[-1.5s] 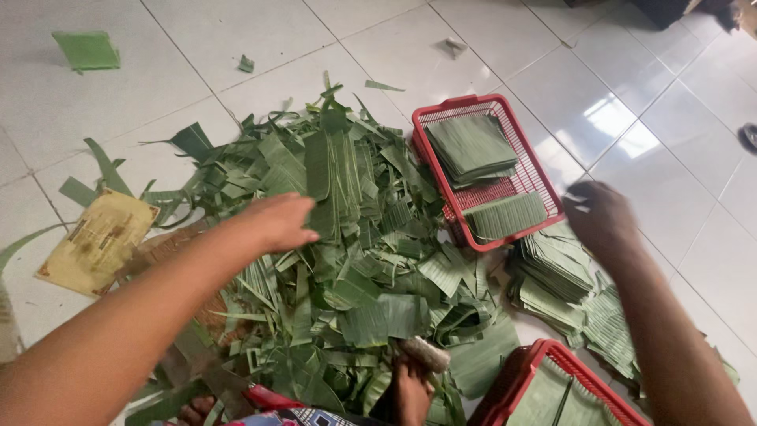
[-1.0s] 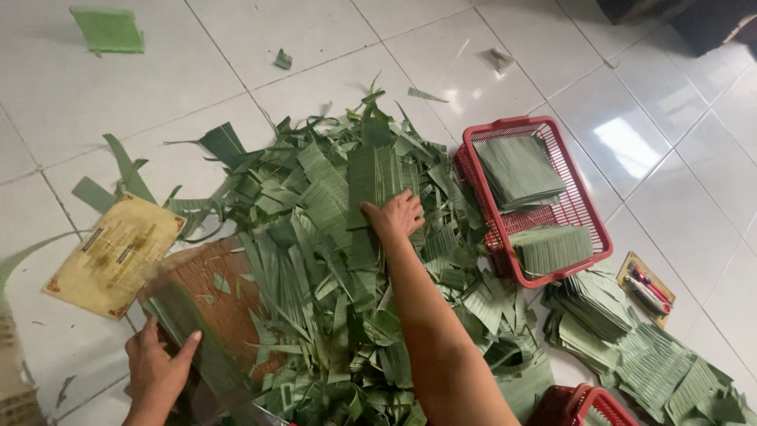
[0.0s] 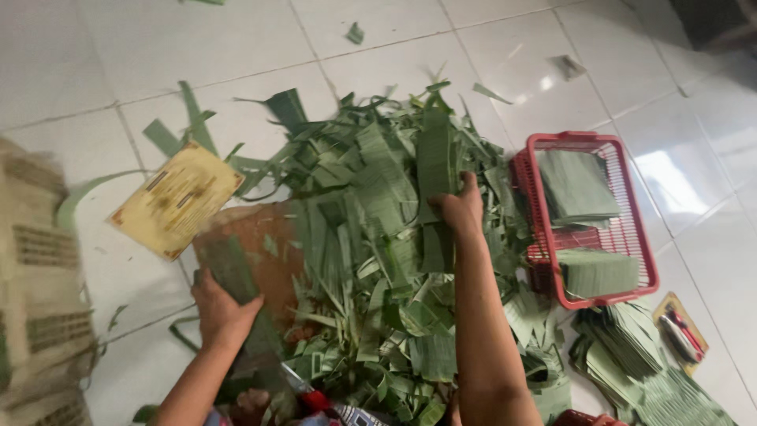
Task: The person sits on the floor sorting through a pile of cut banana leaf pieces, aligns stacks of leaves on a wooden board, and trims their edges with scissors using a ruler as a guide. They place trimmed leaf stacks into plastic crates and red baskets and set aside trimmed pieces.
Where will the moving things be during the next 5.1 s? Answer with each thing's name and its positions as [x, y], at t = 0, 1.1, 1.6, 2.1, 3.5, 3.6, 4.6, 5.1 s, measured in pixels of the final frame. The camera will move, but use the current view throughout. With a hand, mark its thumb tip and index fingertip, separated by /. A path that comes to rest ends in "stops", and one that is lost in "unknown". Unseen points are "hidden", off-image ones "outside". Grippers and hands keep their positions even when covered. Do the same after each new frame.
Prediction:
long metal ruler: [248, 314] [215, 331] [221, 340] [232, 373] [157, 351] stops
stack of long banana leaf strips: [227, 272] [246, 269] [253, 268] [217, 288] [319, 266] [316, 266] [301, 247] [290, 265]
narrow bunch of banana leaf strips: [435, 160] [427, 189] stops
left hand: [263, 297]/[202, 269] [224, 287]/[220, 286] [227, 298]/[230, 296] [215, 326]/[215, 324] [299, 307]/[318, 296] [298, 306]/[318, 297] [283, 282]/[310, 272] [292, 299]/[290, 285]
right hand: [432, 201]/[456, 175] [261, 297]/[275, 261] [260, 300]/[284, 277] [250, 317]/[255, 297] [323, 306]/[345, 294] [322, 305]/[342, 287] [300, 280]/[321, 252] [311, 284]/[315, 253]

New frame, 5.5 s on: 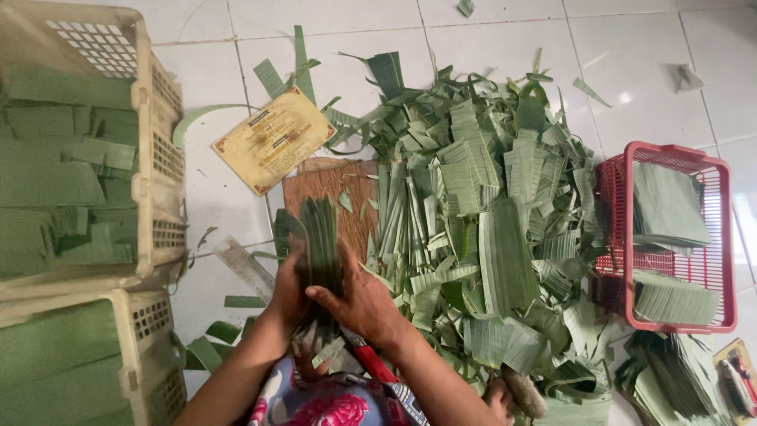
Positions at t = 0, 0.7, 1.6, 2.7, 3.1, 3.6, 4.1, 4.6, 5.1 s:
stack of long banana leaf strips: [321, 254] [268, 258] [311, 271] [299, 279] [300, 284] [295, 286] [287, 286] [289, 295] [281, 289]
left hand: [300, 241]/[329, 242] [236, 224]/[293, 218] [281, 248]/[326, 240] [275, 244]/[329, 240] [267, 245]/[317, 241] [267, 252]/[312, 249] [260, 252]/[306, 255] [266, 254]/[303, 253] [251, 250]/[298, 243]
right hand: [318, 293]/[344, 245] [357, 347]/[365, 331] [317, 277]/[345, 233] [321, 283]/[330, 246] [359, 256]/[358, 233] [300, 295]/[321, 254] [321, 277]/[322, 259] [324, 262]/[334, 232] [381, 237]/[386, 223]

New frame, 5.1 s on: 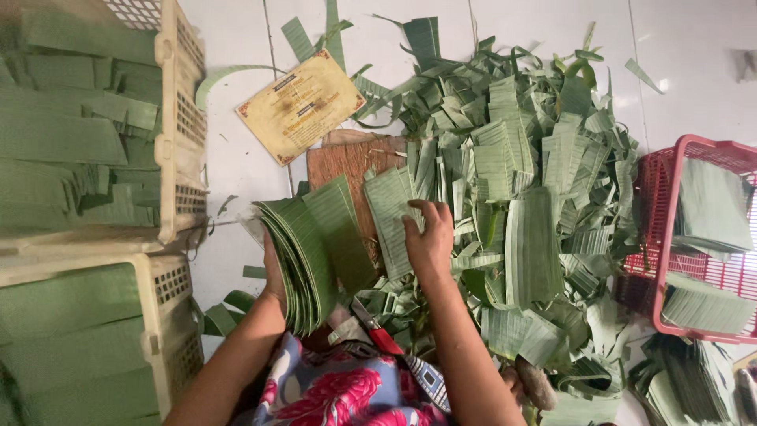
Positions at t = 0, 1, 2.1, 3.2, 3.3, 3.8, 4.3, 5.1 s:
stack of long banana leaf strips: [298, 263] [307, 260] [293, 262] [308, 255] stops
left hand: [270, 221]/[317, 217] [268, 218]/[332, 220] [262, 219]/[303, 218] [271, 223]/[328, 223] [270, 225]/[332, 222] [272, 221]/[329, 211] [274, 227]/[323, 219] [265, 225]/[325, 217]
right hand: [402, 217]/[408, 203] [368, 240]/[369, 210] [392, 226]/[398, 208] [316, 267]/[335, 221] [336, 255]/[342, 222] [360, 232]/[369, 230] [352, 234]/[359, 220] [353, 236]/[355, 226]

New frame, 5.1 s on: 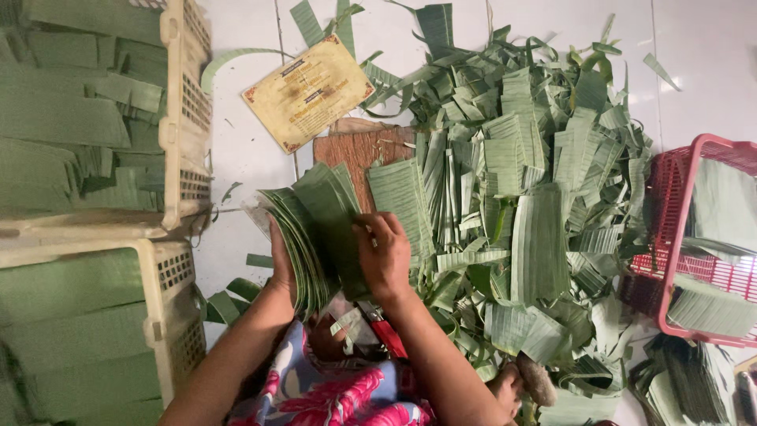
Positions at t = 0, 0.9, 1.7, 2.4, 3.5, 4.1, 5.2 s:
long metal ruler: [257, 220] [257, 220] [257, 220] [257, 220] hidden [538, 273] [541, 279]
stack of long banana leaf strips: [313, 243] [319, 240] [334, 231] [342, 237] [237, 181] [369, 214] [383, 214]
stack of wide banana leaf pieces: [402, 204] [402, 204] [402, 204] [398, 199] [274, 148] stops
small bunch of banana leaf pieces: [507, 154] [507, 154] [507, 154] [507, 154] [507, 154] [507, 154] [541, 146]
left hand: [269, 214]/[330, 208] [278, 211]/[329, 210] [320, 224]/[325, 213] [317, 226]/[336, 215] [223, 193]/[227, 169] [356, 218]/[347, 193] [313, 277]/[287, 273]
right hand: [358, 227]/[360, 217] [345, 232]/[349, 219] [365, 221]/[386, 201] [393, 227]/[432, 197] [322, 294]/[322, 266] [527, 200]/[534, 190] [533, 148]/[537, 134]

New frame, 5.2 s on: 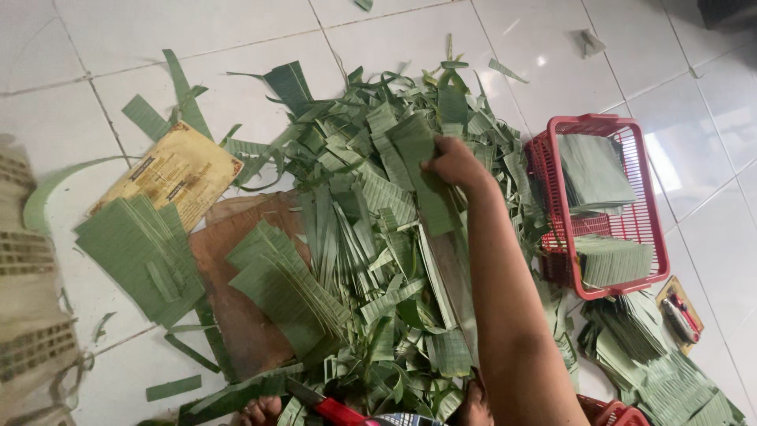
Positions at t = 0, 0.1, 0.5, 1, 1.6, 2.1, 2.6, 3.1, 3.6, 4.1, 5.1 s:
stack of long banana leaf strips: [287, 290] [287, 290] [287, 290] [287, 290] [287, 290] [287, 290] [270, 256] [286, 274] [277, 271] [295, 276] [285, 276]
small bunch of banana leaf pieces: [422, 166] [408, 170] [396, 210] [390, 214] [507, 184] [352, 291] [297, 296] hidden hidden hidden hidden
left hand: [254, 361]/[224, 367] [251, 363]/[221, 368] [252, 367]/[223, 372] [256, 370]/[230, 372] [98, 425]/[80, 359] [343, 291]/[346, 264] [258, 291]/[267, 279] [261, 287]/[283, 272] [284, 294]/[251, 267] [278, 272]/[237, 216] [269, 265]/[269, 236]
right hand: [426, 163]/[426, 148] [418, 169]/[419, 153] [404, 208]/[401, 177] [396, 211]/[397, 185] [519, 193]/[541, 157] [379, 285]/[387, 242] [314, 287]/[326, 235] [295, 284]/[322, 246] [304, 297]/[314, 257] [308, 287]/[318, 239] [296, 292]/[314, 239]

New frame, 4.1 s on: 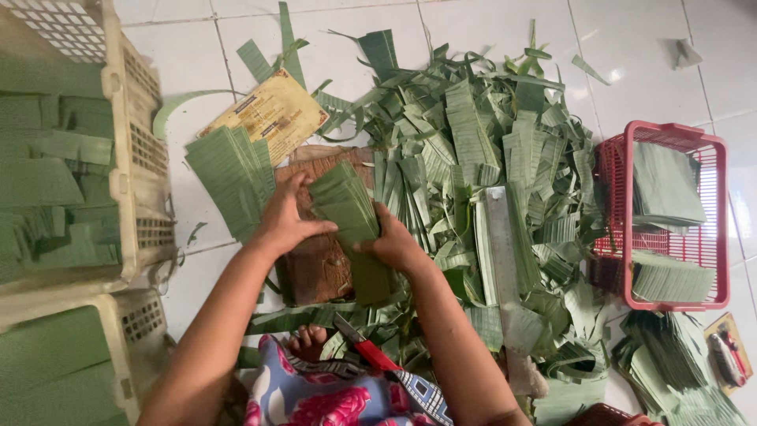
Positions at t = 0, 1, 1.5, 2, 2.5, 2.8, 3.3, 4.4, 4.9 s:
long metal ruler: [507, 286] [507, 286] [507, 286] [507, 286] [507, 286] [507, 286] [507, 286] [356, 256] [354, 256]
stack of long banana leaf strips: [352, 231] [343, 230] [330, 219] [337, 221] [332, 213] [331, 219] [337, 219] [329, 217] [329, 214]
left hand: [334, 227]/[307, 169] [326, 220]/[330, 194] [320, 227]/[322, 199] [316, 224]/[314, 203] [305, 212]/[297, 194] [312, 190]/[300, 148] [319, 209]/[320, 199] [334, 235]/[320, 195] [335, 243]/[327, 191]
right hand: [357, 247]/[373, 206] [346, 249]/[370, 204] [372, 239]/[367, 206] [377, 249]/[382, 223] [372, 244]/[380, 225] [342, 264]/[346, 248] [366, 264]/[373, 251] [357, 252]/[360, 262] [350, 250]/[356, 265]

